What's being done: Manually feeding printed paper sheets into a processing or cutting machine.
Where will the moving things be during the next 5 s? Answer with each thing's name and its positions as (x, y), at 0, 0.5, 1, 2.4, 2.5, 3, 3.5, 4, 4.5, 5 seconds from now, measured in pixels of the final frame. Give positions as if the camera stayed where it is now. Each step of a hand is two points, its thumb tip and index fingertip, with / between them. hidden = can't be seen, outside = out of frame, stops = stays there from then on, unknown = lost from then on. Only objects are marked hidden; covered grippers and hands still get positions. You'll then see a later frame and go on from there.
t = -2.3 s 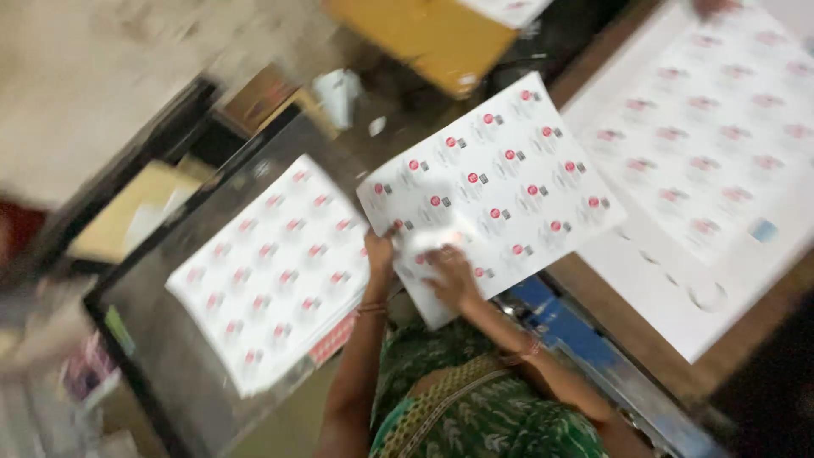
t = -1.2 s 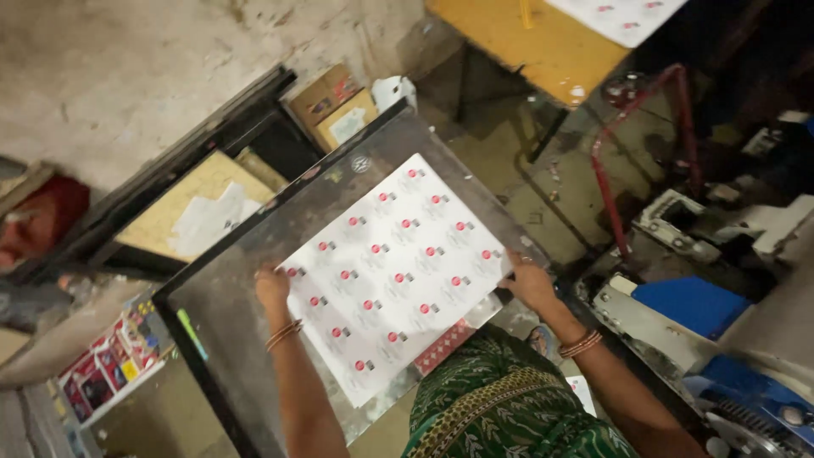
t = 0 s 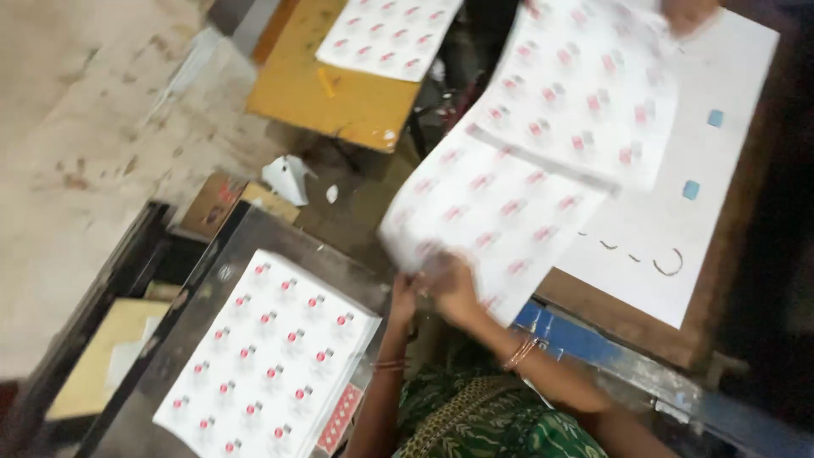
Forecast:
printed paper sheet: (490, 223) (231, 386) (226, 387) (256, 361) (256, 361) hidden hidden hidden hidden hidden
printed paper sheet: (582, 89) (582, 89) hidden (527, 187) (459, 211) (243, 370) (269, 366) (262, 366) stops
printed paper sheet: hidden hidden (320, 57) (320, 57) (320, 57) hidden hidden hidden (735, 235) (457, 236)
left hand: (416, 277)/(414, 267) (201, 421)/(191, 435) (179, 394)/(174, 395) (410, 280)/(406, 266) (395, 267)/(400, 268) (199, 416)/(205, 428) (183, 390)/(186, 387) (241, 356)/(228, 349) (330, 308)/(323, 294) (394, 282)/(395, 272)
right hand: (426, 285)/(423, 277) (332, 352)/(325, 337) (367, 335)/(354, 300) (452, 248)/(470, 226) (400, 307)/(405, 278) (331, 356)/(322, 337) (358, 341)/(354, 306) outside (763, 257)/outside (404, 323)/(399, 290)

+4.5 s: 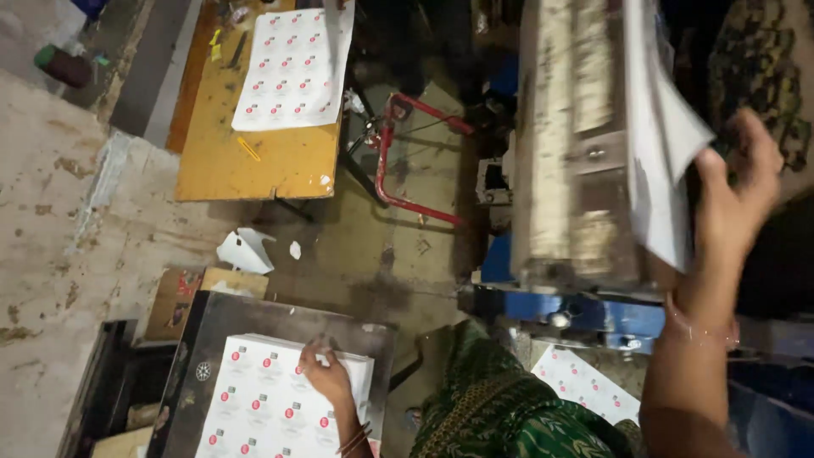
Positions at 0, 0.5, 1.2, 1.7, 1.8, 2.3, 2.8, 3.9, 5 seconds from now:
printed paper sheet: (668, 140) (427, 233) outside outside (281, 455) (274, 417) (274, 417) hidden hidden
printed paper sheet: hidden (495, 101) hidden hidden hidden hidden (525, 139) (320, 420) (273, 431)
left hand: (330, 350)/(318, 340) (384, 301)/(381, 292) outside outside outside (339, 338)/(324, 329) (389, 316)/(378, 305) outside (369, 328)/(358, 317)
right hand: (698, 152)/(743, 120) (406, 336)/(391, 306) (356, 410)/(334, 372) (376, 384)/(363, 346) (377, 382)/(362, 345) (570, 233)/(562, 236) (465, 206)/(490, 176) (375, 386)/(359, 353) (655, 135)/(731, 122)

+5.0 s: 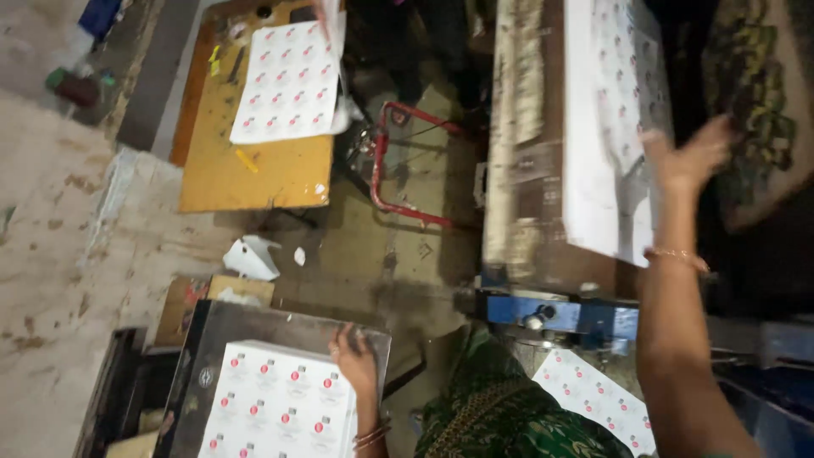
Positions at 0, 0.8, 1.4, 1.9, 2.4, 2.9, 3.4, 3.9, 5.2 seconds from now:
printed paper sheet: (630, 108) (514, 219) (272, 420) outside (254, 431) outside hidden hidden hidden
printed paper sheet: hidden (508, 117) hidden hidden (654, 162) (420, 249) outside outside (248, 433)
printed paper sheet: hidden hidden hidden hidden hidden (458, 120) hidden hidden (589, 87)
left hand: (360, 334)/(349, 324) (300, 384)/(297, 375) (244, 412)/(243, 397) outside (270, 423)/(260, 417) (366, 323)/(368, 321) outside outside (333, 356)/(320, 346)
right hand: (646, 133)/(726, 117) (430, 209)/(430, 192) outside outside (677, 191)/(732, 172) (382, 336)/(379, 314) (335, 418)/(317, 401) (371, 393)/(335, 365) (566, 172)/(607, 167)

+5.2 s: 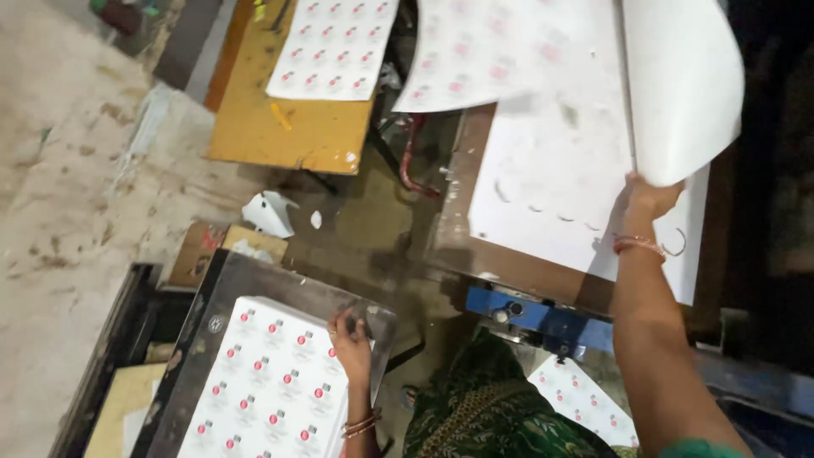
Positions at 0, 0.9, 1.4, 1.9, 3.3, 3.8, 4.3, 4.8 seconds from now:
printed paper sheet: (680, 83) (272, 412) (279, 413) (319, 343) hidden hidden hidden hidden
printed paper sheet: (490, 45) hidden hidden hidden (267, 399) (280, 349) stops
printed paper sheet: hidden hidden hidden (341, 51) (341, 51) (474, 67) (598, 82) (715, 96)
left hand: (359, 322)/(348, 310) outside outside (324, 315)/(314, 312) unknown
right hand: (632, 172)/(678, 175) (334, 410)/(310, 378) (357, 358)/(359, 349) (495, 308)/(494, 307) (327, 392)/(319, 359) (344, 335)/(345, 326) (343, 421)/(317, 371) (663, 156)/(735, 152)

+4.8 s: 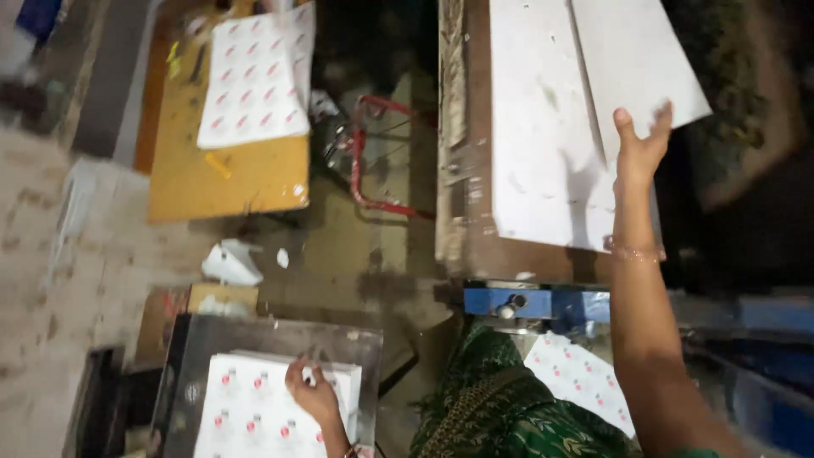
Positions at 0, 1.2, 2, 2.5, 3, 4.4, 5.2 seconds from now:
printed paper sheet: (636, 64) (269, 443) outside outside outside hidden hidden
printed paper sheet: hidden hidden hidden (538, 61) (298, 260) outside outside
printed paper sheet: hidden hidden hidden hidden (405, 170) hidden (356, 188)
left hand: (315, 367)/(306, 360) outside (259, 421)/(242, 420) (322, 341)/(310, 336) (304, 359)/(295, 359) (238, 448)/(218, 450) (356, 305)/(348, 298)
right hand: (607, 127)/(668, 111) (352, 411)/(302, 379) (391, 345)/(385, 326) (537, 141)/(583, 104) (331, 362)/(317, 342) (372, 352)/(366, 336) (383, 256)/(392, 222)

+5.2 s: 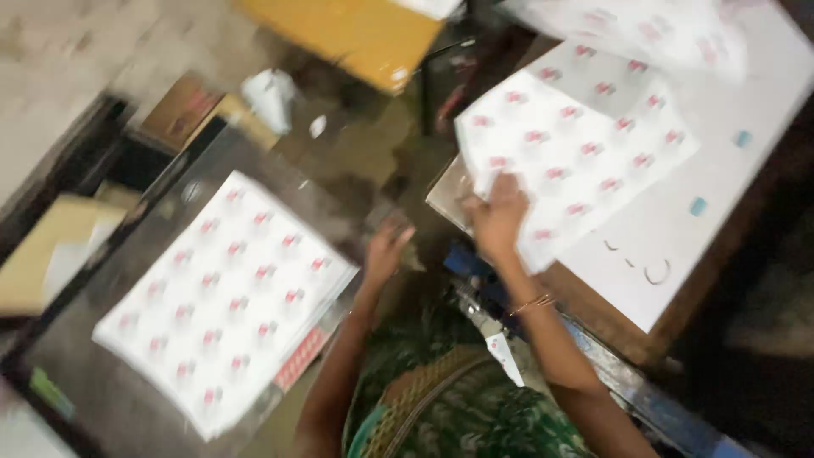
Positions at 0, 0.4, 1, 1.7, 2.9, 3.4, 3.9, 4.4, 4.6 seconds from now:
printed paper sheet: (572, 146) (194, 286) (51, 384) (51, 372) (51, 372) hidden hidden hidden hidden
printed paper sheet: (636, 28) hidden hidden hidden (282, 221) (239, 299) (227, 305) (244, 277) (244, 277)
printed paper sheet: hidden hidden hidden hidden (563, 173) hidden hidden hidden (754, 215)
left hand: (406, 231)/(401, 219) (227, 277)/(225, 275) (131, 319)/(110, 320) (216, 274)/(194, 265) (217, 275)/(212, 273) (131, 331)/(105, 334) (142, 313)/(125, 312) (281, 250)/(271, 241) (306, 252)/(302, 239)
right hand: (467, 207)/(496, 182) (349, 268)/(345, 256) (355, 285)/(339, 245) (394, 270)/(398, 258) (357, 254)/(352, 240) (344, 297)/(322, 245) (282, 308)/(280, 266) (649, 395)/(626, 353) (779, 252)/outside

